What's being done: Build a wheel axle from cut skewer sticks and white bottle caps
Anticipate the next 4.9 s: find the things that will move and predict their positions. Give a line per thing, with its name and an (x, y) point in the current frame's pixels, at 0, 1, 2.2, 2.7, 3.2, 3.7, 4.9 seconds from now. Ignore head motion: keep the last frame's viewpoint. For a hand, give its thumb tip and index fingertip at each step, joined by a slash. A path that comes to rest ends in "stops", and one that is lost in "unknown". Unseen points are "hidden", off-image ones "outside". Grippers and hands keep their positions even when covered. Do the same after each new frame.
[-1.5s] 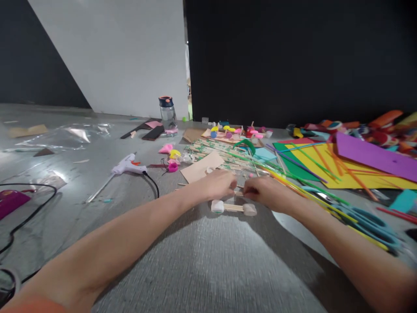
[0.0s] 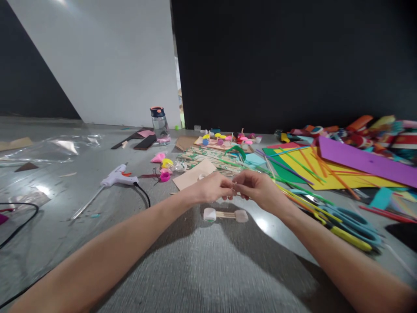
stick axle with two white bottle caps: (225, 215) (225, 215) (225, 215) (225, 215) (227, 214) (227, 207) (227, 206)
left hand: (235, 193)/(236, 201) (232, 201)/(230, 198) (219, 175)/(213, 184) (212, 195)/(214, 194) (211, 217)/(214, 216) (214, 211)/(213, 212) (214, 212)/(217, 204)
right hand: (233, 185)/(235, 188) (224, 195)/(229, 198) (253, 217)/(249, 206) (247, 222)/(244, 218) (245, 219)/(244, 218) (244, 210)/(244, 209) (242, 207)/(243, 203)

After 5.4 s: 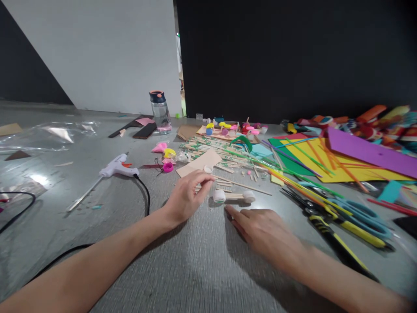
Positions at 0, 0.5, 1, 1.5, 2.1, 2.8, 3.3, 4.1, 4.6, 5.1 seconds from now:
left hand: (211, 182)/(216, 183) (209, 182)/(213, 184) (214, 180)/(218, 186) (188, 176)/(193, 182) (193, 181)/(199, 186) (194, 184)/(199, 190) (188, 181)/(193, 187) (213, 206)/(218, 187) (221, 199)/(223, 195) (222, 200)/(222, 202)
right hand: (238, 221)/(227, 211) (263, 267)/(245, 251) (209, 272)/(217, 214) (142, 293)/(156, 234) outside/(142, 262) outside/(121, 298) (164, 274)/(165, 237) (240, 220)/(238, 211) (250, 201)/(249, 200) (251, 202)/(249, 199)

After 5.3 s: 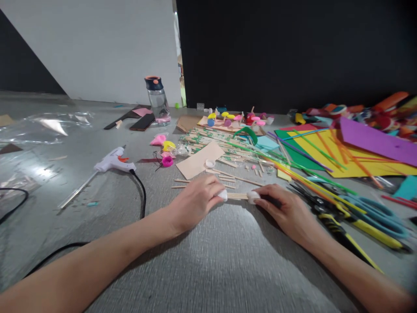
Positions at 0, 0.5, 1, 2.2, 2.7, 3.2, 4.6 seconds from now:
left hand: (224, 197)/(224, 198) (224, 199)/(226, 194) (222, 200)/(225, 193) (218, 200)/(222, 190) (216, 189)/(219, 177) (196, 180)/(197, 181) (201, 184)/(200, 185)
right hand: (256, 199)/(252, 196) (256, 200)/(252, 196) (257, 201)/(254, 196) (258, 200)/(254, 194) (264, 195)/(261, 189) (265, 220)/(256, 218) (223, 188)/(232, 185)

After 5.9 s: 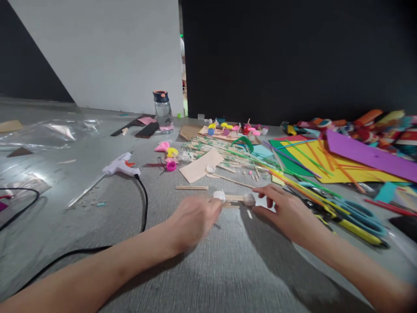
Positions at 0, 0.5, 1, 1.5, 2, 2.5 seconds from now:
stick axle with two white bottle caps: (234, 198) (232, 191) (230, 186) (230, 186) hidden hidden
bunch of short cut skewer sticks: (231, 207) (230, 209) (229, 211) (232, 221) (232, 223) (228, 223)
white hot glue gun: (120, 165) (120, 165) (120, 165) (120, 165) (120, 165) (123, 155)
left hand: (220, 210)/(219, 217) (218, 190)/(218, 203) (223, 210)/(219, 218) (228, 222)/(224, 221) (229, 224)/(225, 218) (223, 221)/(223, 216)
right hand: (254, 206)/(251, 195) (247, 196)/(246, 194) (246, 205)/(242, 200) (243, 213)/(239, 221) (142, 172)/(150, 175) (123, 150)/(126, 153)

